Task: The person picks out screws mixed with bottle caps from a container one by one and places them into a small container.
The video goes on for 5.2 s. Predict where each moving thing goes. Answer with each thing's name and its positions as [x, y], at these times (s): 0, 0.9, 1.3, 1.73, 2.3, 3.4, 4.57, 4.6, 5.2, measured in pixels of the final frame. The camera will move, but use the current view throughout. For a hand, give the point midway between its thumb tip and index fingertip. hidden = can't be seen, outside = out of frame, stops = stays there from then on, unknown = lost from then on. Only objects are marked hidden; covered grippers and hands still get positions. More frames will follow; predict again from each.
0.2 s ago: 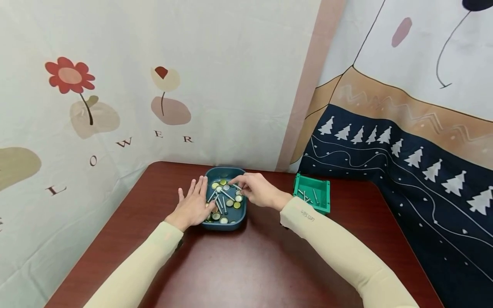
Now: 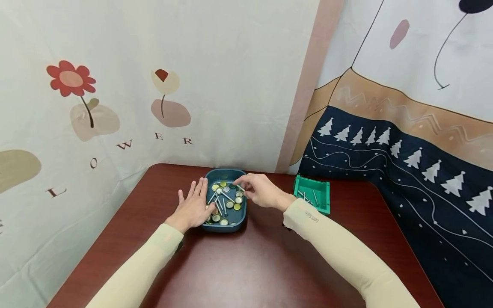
long silver screw: [241, 189] [267, 189] [280, 188] [296, 186] [307, 189] hidden hidden hidden hidden
right hand: [231, 189] [255, 187] [269, 185] [284, 182] [296, 184] [281, 176] [224, 192] [222, 192] [209, 202]

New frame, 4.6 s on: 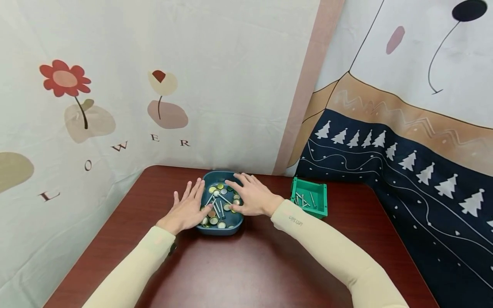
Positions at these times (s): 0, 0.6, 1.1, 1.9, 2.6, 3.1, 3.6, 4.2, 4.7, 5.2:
long silver screw: [225, 199] hidden hidden hidden [224, 197] [229, 199] [237, 197] [247, 194] [257, 193] [270, 192]
right hand: [220, 194] [207, 204] [209, 204] [217, 209] [212, 200] [213, 198] [222, 195] [232, 190] [243, 188] [255, 187]

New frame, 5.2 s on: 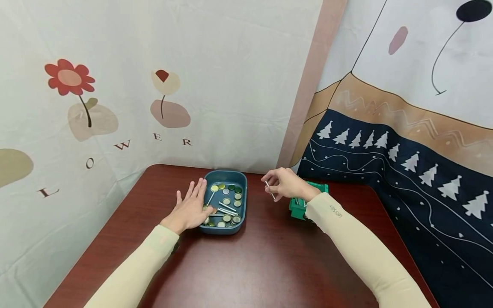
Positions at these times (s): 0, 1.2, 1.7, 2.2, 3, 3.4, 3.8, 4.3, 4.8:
long silver screw: [271, 192] [299, 191] [304, 193] [304, 196] hidden hidden hidden hidden hidden
right hand: [256, 186] [285, 186] [293, 188] [296, 188] [280, 183] [268, 184] [250, 189] [229, 198] [214, 206]

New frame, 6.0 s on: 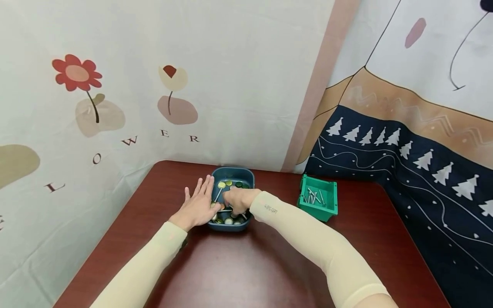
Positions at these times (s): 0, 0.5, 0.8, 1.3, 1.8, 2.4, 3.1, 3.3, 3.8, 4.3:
long silver screw: hidden hidden hidden [230, 188] [237, 190] [248, 192] [267, 190] [273, 190] [291, 190] [311, 189]
right hand: [222, 212] [220, 208] [219, 203] [218, 189] [224, 192] [233, 190] [251, 188] [256, 187] [275, 184] [294, 183]

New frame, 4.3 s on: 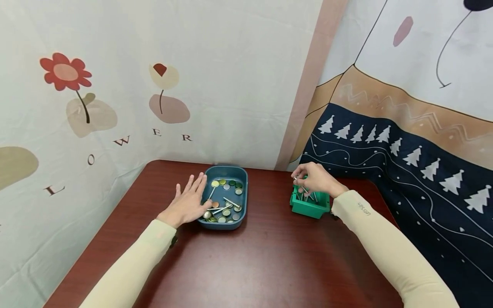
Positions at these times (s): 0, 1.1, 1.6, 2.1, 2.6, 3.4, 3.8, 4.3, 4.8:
right hand: [287, 181] [299, 185] [300, 181] [283, 175] [257, 182] [224, 195] [213, 204] [213, 208] [217, 210]

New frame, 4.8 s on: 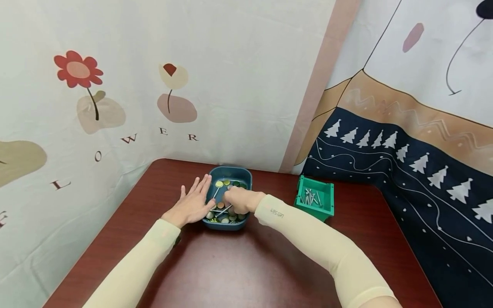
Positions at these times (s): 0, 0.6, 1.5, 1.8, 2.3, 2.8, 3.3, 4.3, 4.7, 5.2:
long silver screw: hidden [233, 196] [237, 194] [241, 195] [250, 191] [262, 193] [273, 193] [295, 187] [306, 186] [311, 192]
right hand: [221, 210] [220, 201] [222, 193] [226, 191] [237, 188] [251, 188] [261, 187] [284, 180] [297, 181] [304, 186]

